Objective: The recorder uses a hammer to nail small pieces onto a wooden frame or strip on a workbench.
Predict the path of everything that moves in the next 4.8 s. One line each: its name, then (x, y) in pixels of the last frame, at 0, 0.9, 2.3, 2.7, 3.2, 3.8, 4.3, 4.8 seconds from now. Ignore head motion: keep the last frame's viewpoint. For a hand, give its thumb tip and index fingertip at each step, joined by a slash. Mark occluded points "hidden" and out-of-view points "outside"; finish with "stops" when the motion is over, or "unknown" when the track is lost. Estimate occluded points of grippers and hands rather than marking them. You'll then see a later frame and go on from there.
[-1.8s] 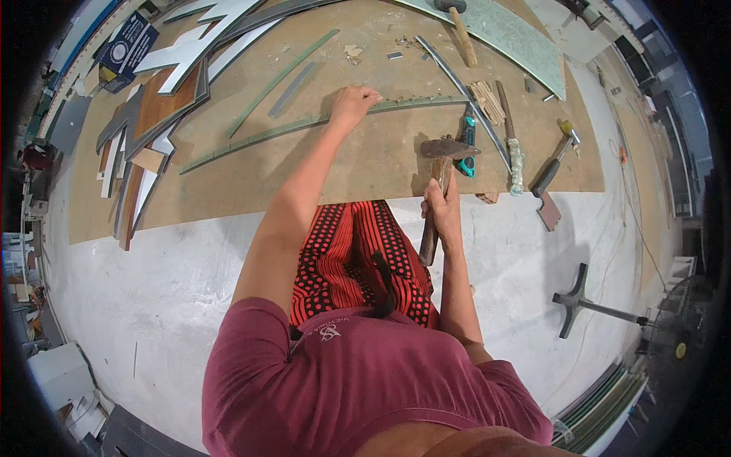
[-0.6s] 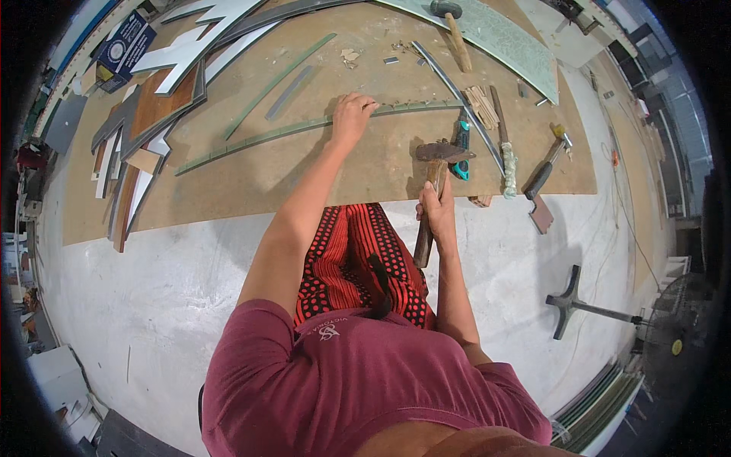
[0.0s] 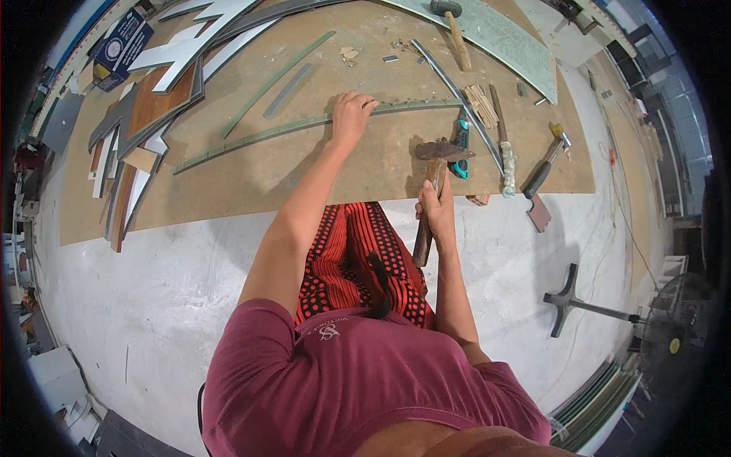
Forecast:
wooden-handled metal hammer: (434, 184) (401, 116) (420, 169) (417, 166) (416, 164) (416, 165) (401, 156) (362, 121)
small metal nail: hidden hidden hidden (337, 79) (339, 107) stops
left hand: (375, 104)/(369, 100) (376, 112)/(372, 107) (350, 63)/(344, 62) (339, 81)/(332, 77) (342, 110)/(337, 106) (341, 108)/(335, 104) (343, 115)/(339, 101) (342, 114)/(331, 89)
right hand: (425, 182)/(440, 164) (391, 126)/(404, 103) (410, 173)/(424, 157) (408, 171)/(421, 153) (406, 169)/(421, 150) (406, 168)/(422, 147) (390, 160)/(404, 138) (349, 130)/(361, 106)

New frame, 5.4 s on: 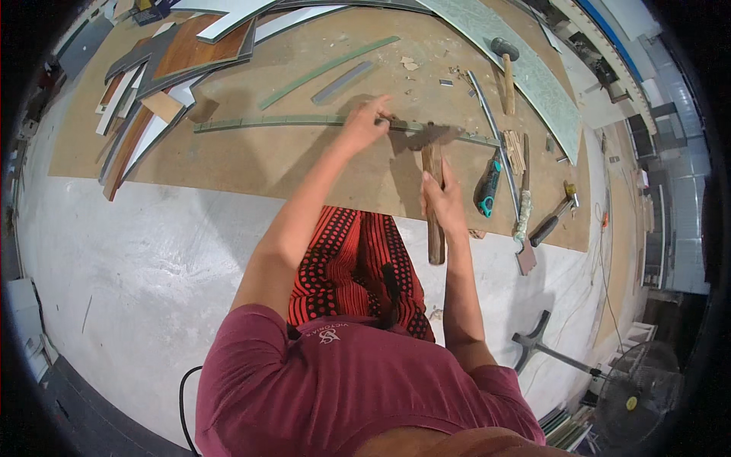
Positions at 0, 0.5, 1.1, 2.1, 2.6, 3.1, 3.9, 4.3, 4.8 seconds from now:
wooden-handled metal hammer: (433, 171) (436, 192) (438, 194) (439, 193) (410, 138) (405, 131) (431, 201) stops
small metal nail: hidden hidden (358, 109) (374, 115) (375, 118) (374, 117) hidden hidden hidden
left hand: (385, 119)/(385, 95) (399, 86)/(395, 80) (358, 115)/(360, 110) (373, 120)/(372, 116) (373, 121)/(372, 112) (373, 121)/(369, 116) (406, 82)/(405, 76) (400, 75)/(400, 69) (313, 108)/(313, 110)
right hand: (424, 176)/(435, 152) (429, 196)/(431, 181) (433, 193)/(431, 186) (434, 192)/(431, 188) (399, 146)/(417, 120) (392, 136)/(409, 115) (424, 207)/(434, 187) (430, 206)/(432, 193) (431, 202)/(429, 198)

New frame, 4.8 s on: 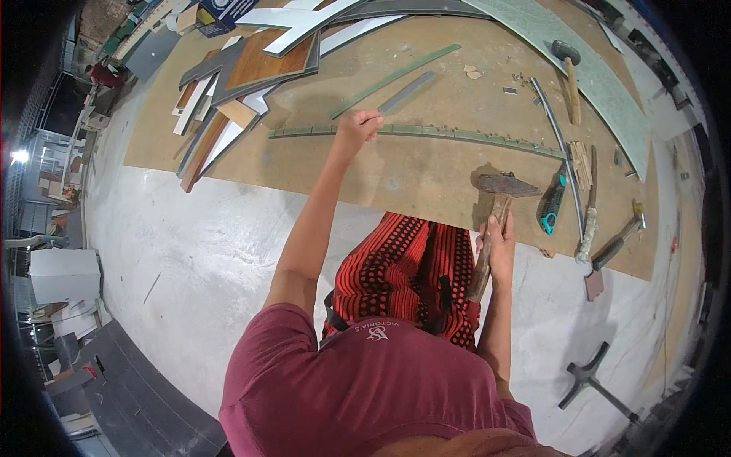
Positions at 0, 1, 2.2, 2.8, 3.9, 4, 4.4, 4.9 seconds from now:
wooden-handled metal hammer: (498, 214) (499, 215) (453, 137) (461, 162) (502, 216) (503, 216) stops
small metal nail: (379, 119) (420, 123) (427, 127) (425, 126) hidden hidden hidden hidden
left hand: (381, 119)/(381, 120) (422, 122)/(419, 120) (427, 130)/(421, 127) (426, 131)/(420, 127) (424, 137)/(425, 123) (421, 122)/(423, 111) (499, 74)/(496, 73) (523, 75)/(515, 71)
right hand: (493, 215)/(492, 211) (493, 215)/(492, 213) (439, 145)/(453, 121) (451, 170)/(466, 145) (499, 213)/(497, 204) (500, 214)/(496, 205) (507, 217)/(499, 210) (507, 223)/(501, 215)

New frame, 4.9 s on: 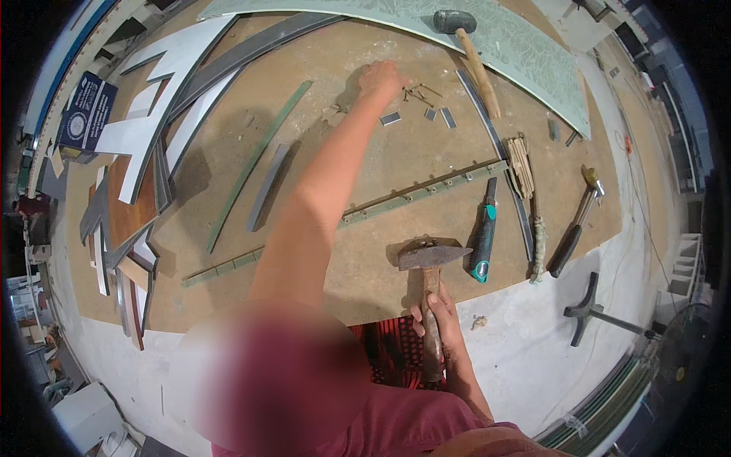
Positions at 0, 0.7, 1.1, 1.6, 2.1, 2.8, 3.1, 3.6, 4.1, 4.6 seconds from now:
wooden-handled metal hammer: (431, 286) (430, 281) (430, 281) (430, 281) (431, 282) (314, 253) (305, 247) (343, 267) (419, 284) (422, 284)
small metal nail: hidden (268, 206) (279, 218) (289, 213) (291, 215) (296, 217) (295, 218) (295, 223) hidden hidden
left hand: (402, 75)/(391, 72) (251, 205)/(263, 195) (283, 225)/(280, 218) (293, 217)/(288, 211) (296, 218)/(290, 214) (299, 223)/(291, 221) (300, 225)/(292, 223) (299, 226)/(291, 222) (287, 181)/(285, 164) (387, 94)/(382, 93)
right hand: (431, 293)/(423, 278) (437, 281)/(427, 283) (435, 279)/(425, 279) (434, 279)/(427, 278) (436, 278)/(428, 279) (305, 270)/(309, 229) (296, 269)/(302, 219) (335, 288)/(343, 242) (414, 294)/(414, 265) (422, 290)/(413, 276)

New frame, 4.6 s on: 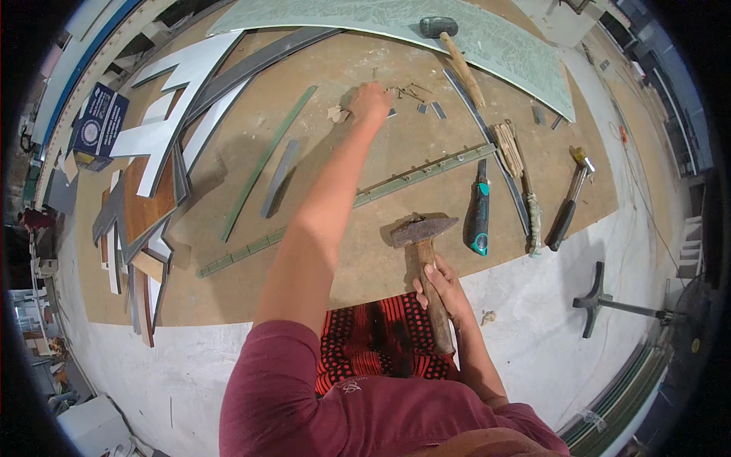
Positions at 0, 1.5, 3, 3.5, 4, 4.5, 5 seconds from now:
wooden-handled metal hammer: (427, 260) (429, 256) (429, 259) (415, 269) (285, 237) (289, 238) (299, 246)
left hand: (386, 95)/(382, 95) (267, 223)/(269, 222) (265, 229)/(260, 226) (272, 230)/(267, 229) (276, 230)/(269, 229) stops
right hand: (427, 264)/(418, 256) (430, 252)/(422, 254) (431, 253)/(424, 255) (406, 280)/(409, 252) (286, 264)/(288, 213) (288, 260)/(288, 213) (298, 267)/(298, 221)

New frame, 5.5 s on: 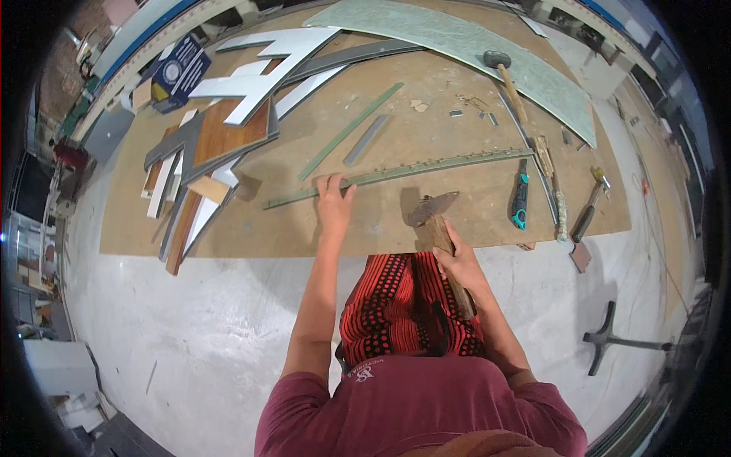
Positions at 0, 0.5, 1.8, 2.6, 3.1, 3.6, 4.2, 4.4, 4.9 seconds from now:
wooden-handled metal hammer: (441, 234) (465, 225) (466, 231) (469, 225) (470, 225) (464, 229) (381, 194) (386, 178) (384, 181)
small metal nail: hidden hidden (442, 100) (352, 181) stops
left hand: (350, 186)/(343, 179) (369, 192)/(362, 182) (443, 102)/(442, 101) (356, 179)/(351, 177) (358, 181)/(353, 176) (362, 185)/(355, 180) stops
right hand: (434, 252)/(444, 221) (462, 235)/(463, 216) (463, 234)/(457, 225) (470, 223)/(462, 222) (471, 224)/(463, 224) (463, 268)/(454, 252) (397, 244)/(397, 221) (402, 236)/(401, 211) (400, 240)/(400, 215)

